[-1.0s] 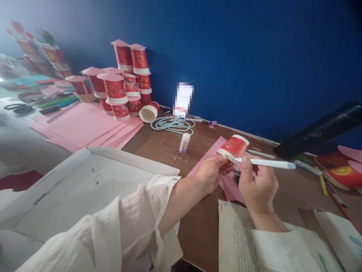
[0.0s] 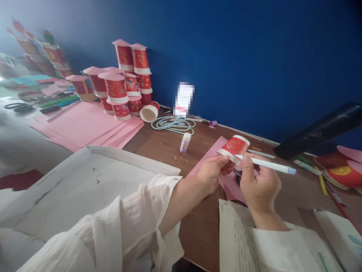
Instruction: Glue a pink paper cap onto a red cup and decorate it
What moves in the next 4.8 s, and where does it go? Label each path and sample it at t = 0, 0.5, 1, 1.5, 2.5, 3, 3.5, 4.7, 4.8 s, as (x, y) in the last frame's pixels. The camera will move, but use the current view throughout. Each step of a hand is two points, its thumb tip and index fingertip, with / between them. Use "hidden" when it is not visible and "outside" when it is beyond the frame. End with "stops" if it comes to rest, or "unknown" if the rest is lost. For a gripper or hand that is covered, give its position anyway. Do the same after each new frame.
red paper cup: (235, 148) (234, 148) (236, 148) (235, 148) (229, 142) stops
white marker with pale blue end: (265, 163) (264, 162) (270, 165) (262, 163) (261, 164) (251, 159) (250, 159) (256, 160) (255, 160)
left hand: (232, 154)/(232, 158) (231, 154)/(233, 157) (232, 154)/(233, 158) (232, 154)/(233, 157) (225, 151)/(227, 151) (227, 149)/(227, 150) (228, 150)/(227, 151) (231, 152)/(231, 156) (231, 152)/(231, 156)
right hand: (246, 157)/(245, 156) (245, 157)/(243, 157) (248, 157)/(246, 155) (242, 158)/(240, 157) (244, 156)/(243, 152) (237, 154)/(235, 150) (235, 154)/(233, 151) (239, 154)/(237, 152) (238, 154)/(237, 153)

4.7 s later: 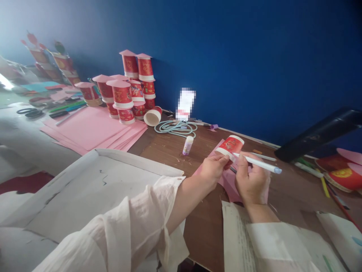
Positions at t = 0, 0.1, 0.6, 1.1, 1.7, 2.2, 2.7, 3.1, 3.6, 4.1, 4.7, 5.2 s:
white marker with pale blue end: (257, 162) (256, 162) (264, 164) (256, 162) (255, 161) (255, 161) (262, 162) (259, 161) (255, 161) (253, 162) (255, 170) (257, 170)

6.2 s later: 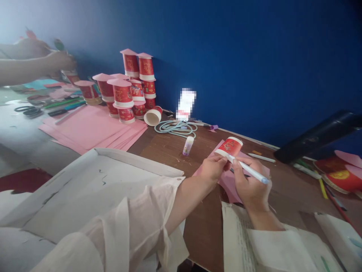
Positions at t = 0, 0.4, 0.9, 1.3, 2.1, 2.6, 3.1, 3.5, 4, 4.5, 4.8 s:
white marker with pale blue end: (249, 170) (260, 169) (251, 170) (252, 169) (269, 171) (259, 169) (255, 169) (251, 167) (251, 166) (250, 166) (263, 168)
right hand: (236, 161)/(236, 159) (245, 161)/(245, 157) (238, 161)/(237, 160) (240, 162)/(240, 159) (252, 161)/(252, 158) (243, 161)/(243, 159) (241, 161)/(240, 159) (238, 160)/(236, 158) (238, 160)/(235, 156) (237, 160)/(235, 156) (247, 160)/(246, 154)

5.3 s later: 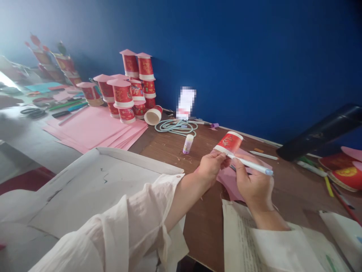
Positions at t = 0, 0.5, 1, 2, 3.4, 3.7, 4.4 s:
white marker with pale blue end: (251, 164) (265, 166) (252, 165) (268, 166) (264, 166) (258, 166) (257, 166)
right hand: (237, 158)/(234, 155) (248, 158)/(246, 153) (238, 158)/(235, 156) (252, 158)/(249, 154) (248, 159)/(246, 157) (241, 159)/(239, 156) (240, 160)/(238, 157)

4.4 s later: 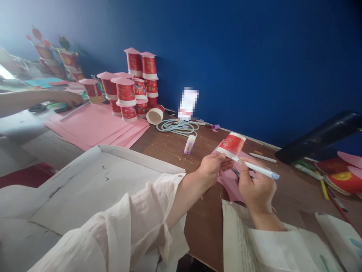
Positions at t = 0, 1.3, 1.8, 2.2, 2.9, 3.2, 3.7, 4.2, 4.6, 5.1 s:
white marker with pale blue end: (256, 168) (256, 168) (269, 170) (257, 167) (274, 169) (264, 167) (260, 166) (271, 170) (266, 167) (265, 166)
right hand: (241, 161)/(238, 159) (241, 161)/(239, 159) (251, 162)/(248, 158) (242, 161)/(240, 158) (256, 161)/(253, 159) (243, 161)/(243, 158) (245, 161)/(243, 158) (253, 161)/(250, 158) (249, 161)/(248, 159) (249, 160)/(246, 159)

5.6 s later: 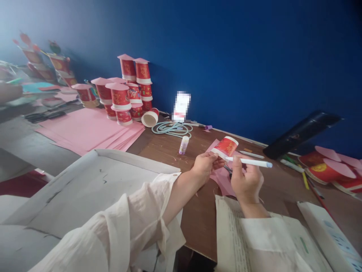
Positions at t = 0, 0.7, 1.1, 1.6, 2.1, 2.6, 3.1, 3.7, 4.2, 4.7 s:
white marker with pale blue end: (249, 161) (253, 163) (246, 162) (247, 162) (244, 162) (245, 161) (245, 162) (245, 161) (243, 160) (266, 164)
left hand: (218, 154)/(219, 156) (221, 154)/(222, 156) (222, 154)/(222, 157) (221, 155)/(223, 157) (224, 155)/(222, 159) (224, 156)/(224, 159) (224, 158)/(225, 159) (222, 160)/(223, 162) (223, 159)/(222, 163) (221, 153)/(222, 152)
right hand: (235, 158)/(234, 158) (238, 158)/(236, 156) (233, 158)/(231, 155) (234, 157)/(233, 154) (230, 157)/(230, 155) (232, 157)/(231, 154) (231, 157)/(230, 154) (231, 157)/(230, 155) (231, 157)/(229, 155) (251, 156)/(250, 153)

